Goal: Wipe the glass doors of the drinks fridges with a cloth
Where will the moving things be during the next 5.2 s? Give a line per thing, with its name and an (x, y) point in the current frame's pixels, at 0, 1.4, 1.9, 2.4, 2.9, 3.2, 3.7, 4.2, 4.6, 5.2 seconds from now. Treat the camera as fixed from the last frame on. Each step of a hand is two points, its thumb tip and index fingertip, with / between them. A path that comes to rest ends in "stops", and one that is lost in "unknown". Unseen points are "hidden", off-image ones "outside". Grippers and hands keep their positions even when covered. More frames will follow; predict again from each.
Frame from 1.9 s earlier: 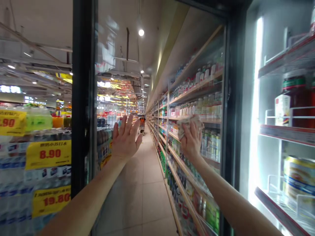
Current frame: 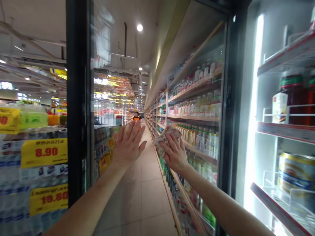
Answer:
crumpled beige cloth: (167, 140) (170, 155) (163, 160) (155, 169) (147, 157) (145, 167) (150, 171) (176, 155) (167, 150) (152, 169)
black-framed glass fridge door: (154, 134) (155, 137) (161, 139) (157, 136) (157, 136) (159, 133) (163, 129) (161, 131) (163, 131) (165, 134)
left hand: (145, 140)/(146, 125) (145, 140)/(146, 126) (144, 144)/(145, 131) (121, 153)/(120, 139) (122, 153)/(121, 138) (122, 154)/(121, 138) (121, 154)/(120, 139) (121, 154)/(120, 139) (126, 172)/(128, 158) (126, 171)/(128, 158)
right hand: (170, 144)/(166, 134) (170, 161)/(164, 153) (164, 168)/(157, 160) (156, 176)/(149, 170) (148, 168)/(139, 161) (150, 171)/(141, 164) (154, 183)/(145, 180) (172, 177)/(166, 169) (161, 173)/(155, 165) (152, 179)/(144, 172)

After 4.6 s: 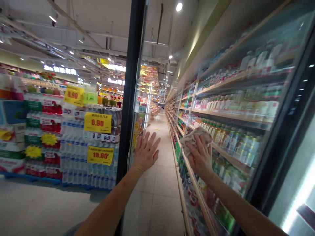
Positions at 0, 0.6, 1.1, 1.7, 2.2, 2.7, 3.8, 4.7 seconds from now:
crumpled beige cloth: (196, 141) (179, 154) (196, 121) (197, 104) (187, 118) (180, 140) (167, 160) (162, 133)
black-framed glass fridge door: (196, 122) (198, 125) (202, 126) (205, 125) (203, 127) (202, 125) (198, 124) (200, 122)
left hand: (157, 150)/(160, 139) (156, 150)/(160, 139) (157, 151)/(160, 139) (156, 151)/(159, 141) (188, 125)/(189, 112) (177, 148)/(182, 137) (163, 161)/(169, 153) (163, 146)/(166, 136)
right hand: (187, 160)/(183, 151) (178, 163)/(172, 155) (184, 140)/(181, 131) (186, 123)/(181, 113) (191, 126)/(199, 110) (195, 123)/(197, 111) (193, 122)/(192, 112) (193, 122)/(192, 111)

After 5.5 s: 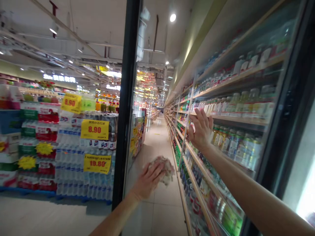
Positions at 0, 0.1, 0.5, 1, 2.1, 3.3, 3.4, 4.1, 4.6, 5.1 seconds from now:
crumpled beige cloth: (160, 170) (156, 161) (159, 146) (169, 149) (163, 122) (154, 99) (173, 114) (180, 115) (185, 114) (168, 92)
black-framed glass fridge door: (195, 125) (194, 126) (195, 125) (196, 124) (197, 129) (196, 126) (196, 126) (200, 128) stops
left hand: (157, 170)/(162, 161) (156, 170)/(161, 161) (160, 162)/(165, 153) (166, 156)/(171, 148) (163, 130)/(165, 118) (165, 119)/(164, 105) (170, 122)/(173, 108) (174, 120)/(178, 109) (181, 121)/(185, 109) (177, 110)/(175, 96)
right hand: (190, 126)/(188, 116) (189, 126)/(188, 116) (190, 126)/(189, 117) (192, 126)/(189, 116) (191, 126)/(191, 113) (191, 126)/(191, 112) (191, 126)/(191, 112) (190, 126)/(192, 113) (206, 117)/(214, 102) (206, 117)/(214, 103)

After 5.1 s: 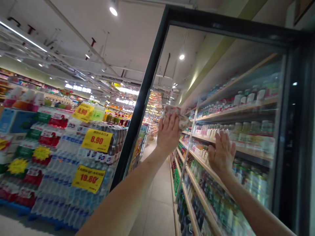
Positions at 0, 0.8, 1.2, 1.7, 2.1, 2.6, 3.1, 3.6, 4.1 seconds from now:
crumpled beige cloth: (176, 118) (188, 128) (174, 150) (159, 147) (153, 164) (161, 177) (157, 168) (202, 193) (204, 207)
black-framed glass fridge door: (205, 156) (202, 156) (204, 154) (200, 150) (198, 150) (197, 148) (187, 148) (190, 146) (188, 144)
left hand: (183, 135)/(182, 122) (186, 137)/(188, 126) (172, 158)/(176, 146) (163, 166)/(167, 153) (153, 184)/(159, 172) (158, 186)/(165, 175) (153, 186)/(150, 168) (151, 194)/(144, 173) (151, 190)/(146, 170)
right hand: (210, 146)/(217, 133) (215, 147)/(218, 135) (214, 147)/(217, 134) (214, 147)/(216, 135) (214, 146)/(217, 134) (207, 149)/(210, 138) (151, 184)/(151, 171) (190, 200)/(189, 189) (195, 212)/(193, 197)

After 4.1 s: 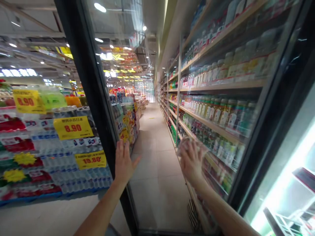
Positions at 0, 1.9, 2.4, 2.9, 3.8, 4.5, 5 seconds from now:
crumpled beige cloth: (192, 150) hidden hidden (156, 159) (180, 180) (207, 181) (163, 202)
black-framed glass fridge door: (171, 98) (132, 114) (132, 114) (142, 117) (166, 124) (167, 131) (164, 146)

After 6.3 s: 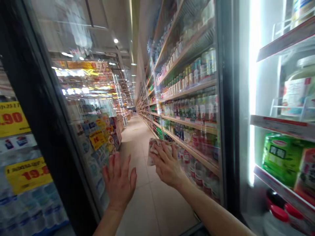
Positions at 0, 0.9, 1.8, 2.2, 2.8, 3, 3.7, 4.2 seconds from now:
crumpled beige cloth: (160, 151) (180, 130) (197, 115) (179, 116) (162, 111) (120, 128) (136, 139) (166, 122)
black-framed glass fridge door: (144, 82) (149, 77) (142, 69) (147, 70) (133, 67) (140, 68) (144, 70) (134, 68)
left hand: (133, 169)/(130, 157) (129, 171)/(129, 158) (120, 160)/(109, 148) (119, 162)/(109, 150) (118, 170)/(107, 158) (116, 177)/(106, 164) (105, 169)/(92, 155) (105, 171)/(88, 156)
right hand: (167, 154)/(161, 142) (169, 145)/(167, 133) (192, 125)/(194, 113) (177, 128)/(176, 116) (152, 131)/(149, 115) (127, 137)/(116, 121) (142, 144)/(133, 130) (166, 134)/(162, 120)

